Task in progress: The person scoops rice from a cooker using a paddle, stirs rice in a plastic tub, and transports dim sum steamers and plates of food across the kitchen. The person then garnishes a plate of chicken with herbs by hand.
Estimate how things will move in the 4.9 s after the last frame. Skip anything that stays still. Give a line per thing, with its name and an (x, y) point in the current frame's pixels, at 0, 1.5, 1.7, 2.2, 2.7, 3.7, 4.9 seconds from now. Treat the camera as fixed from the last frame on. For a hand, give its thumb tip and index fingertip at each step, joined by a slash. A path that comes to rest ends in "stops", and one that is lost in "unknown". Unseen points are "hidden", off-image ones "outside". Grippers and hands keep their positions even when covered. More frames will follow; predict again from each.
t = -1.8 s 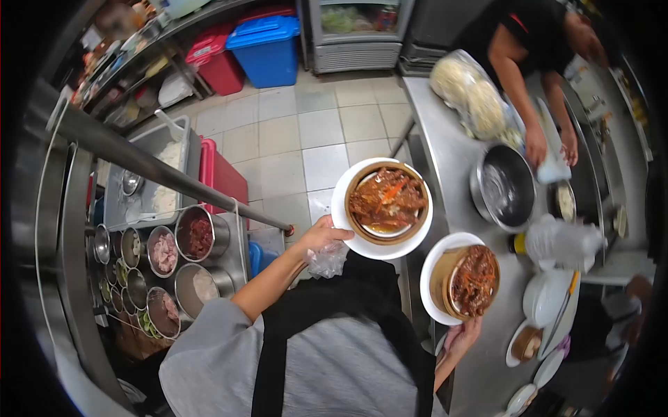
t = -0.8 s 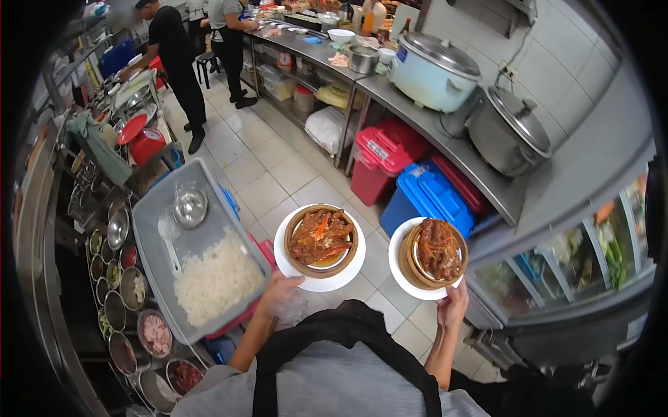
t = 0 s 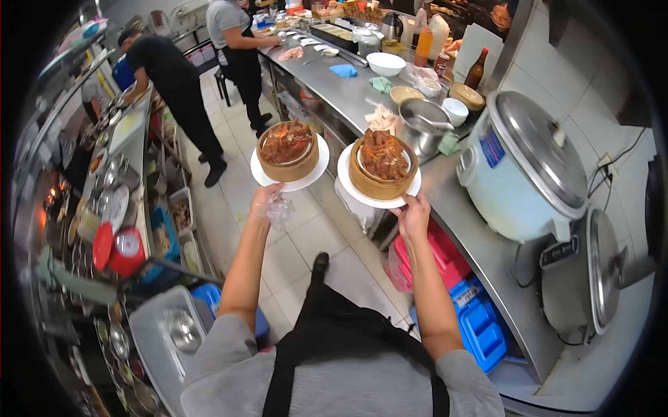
bamboo steamer of chicken feet on white plate: (289, 153) hidden hidden hidden hidden hidden (316, 66)
left hand: (281, 184)/(279, 186) (397, 281)/(387, 288) (421, 335)/(408, 331) (442, 380)/(435, 372) outside (397, 353)/(389, 352) (280, 305)/(284, 308)
right hand: (405, 195)/(407, 180) (409, 338)/(413, 341) outside unknown

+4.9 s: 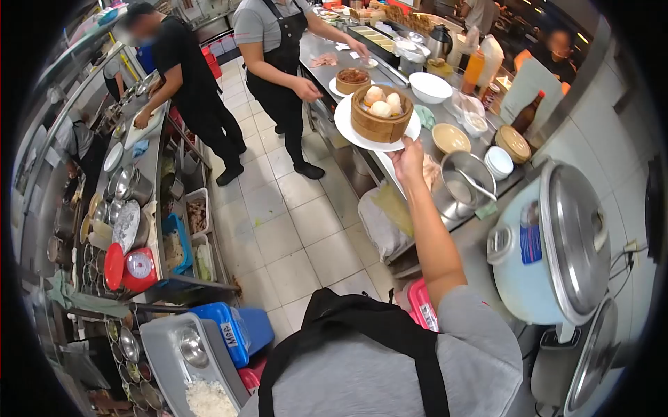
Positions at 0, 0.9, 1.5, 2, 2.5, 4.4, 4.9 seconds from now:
bamboo steamer of dumplings on white plate: (379, 115) (339, 53) (308, 39) stops
tan bowl: (451, 139) (451, 139) (451, 139) (451, 139) (464, 123) hidden hidden
left hand: (281, 339)/(284, 340) (249, 222)/(250, 226) (289, 204)/(289, 208) (408, 149)/(410, 156) (452, 121)/(455, 120) outside unknown
right hand: (404, 135)/(402, 123) (361, 63)/(358, 63) (412, 167)/(421, 167) (358, 382)/(367, 384) (344, 362)/(343, 362) outside outside

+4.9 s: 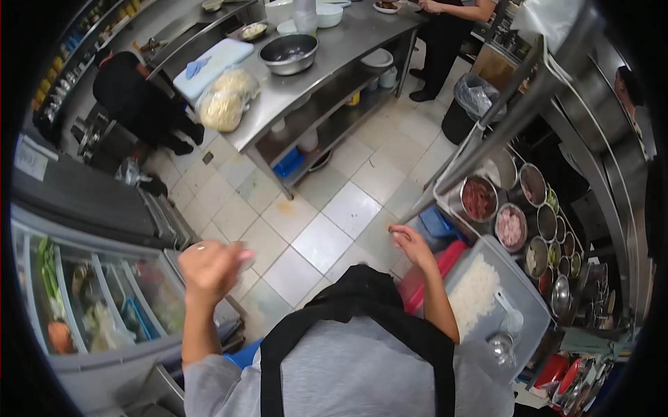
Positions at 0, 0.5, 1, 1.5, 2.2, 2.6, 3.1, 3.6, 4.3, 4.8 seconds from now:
square white plate of fried chicken: (386, 6) (386, 6) (386, 6) (386, 6) (371, 10) (307, 53) (230, 248) outside outside hidden
left hand: (242, 248)/(234, 246) (256, 101)/(253, 105) (319, 38)/(316, 39) (341, 46)/(338, 45) (334, 74)/(340, 82) (310, 88)/(308, 92) (304, 287)/(306, 293) (357, 389)/(359, 391) (416, 399)/(418, 394) (439, 399)/(439, 395)
right hand: (395, 234)/(393, 229) (383, 110)/(385, 114) (388, 51)/(387, 53) (393, 11)/(392, 14) (387, 14)/(384, 17) (330, 45)/(318, 50) (224, 209)/(220, 227) (275, 413)/outside outside outside

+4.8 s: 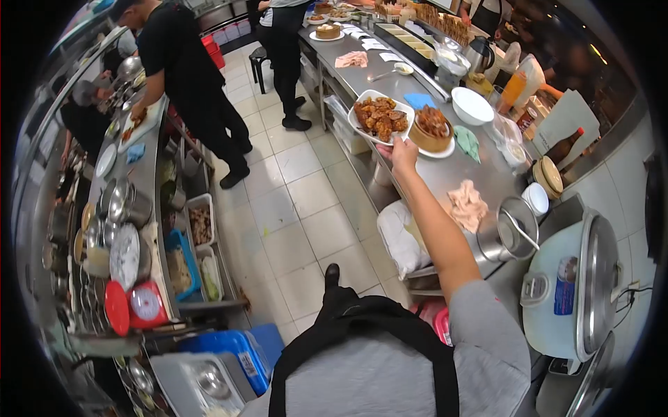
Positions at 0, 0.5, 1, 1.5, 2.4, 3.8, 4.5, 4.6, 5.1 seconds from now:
square white plate of fried chicken: (381, 118) (357, 50) (349, 38) (339, 33) (357, 37) (361, 28) stops
steel bowl with green chilies: hidden (445, 41) (445, 41) (443, 38) (404, 27) stops
pinch of green herbs: hidden hidden hidden hidden (452, 58) (363, 36) stops
pinch of green herbs: hidden hidden hidden hidden hidden hidden (450, 53) (450, 55) (431, 30)
left hand: (289, 348)/(288, 349) (257, 176)/(259, 176) (334, 48)/(339, 49) (322, 38)/(326, 41) (337, 39)/(343, 41) (347, 34)/(352, 35) stops
right hand: (395, 134)/(391, 137) (368, 62)/(366, 66) (360, 53)/(359, 53) (432, 35)/(434, 36) (451, 50)/(452, 52) (389, 10)/(390, 11) (445, 47)/(449, 50) (443, 52)/(450, 52) (427, 21)/(429, 23)

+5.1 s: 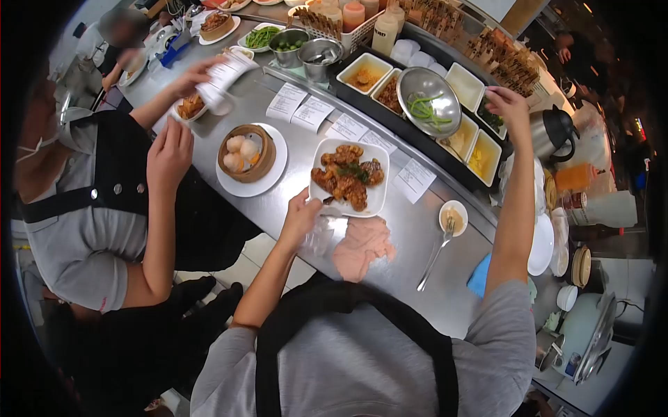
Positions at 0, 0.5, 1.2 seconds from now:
pinch of green herbs: (487, 100) (345, 173) (355, 173)
right hand: (490, 92)/(487, 89) (349, 175)/(354, 163) (400, 107)/(401, 102)

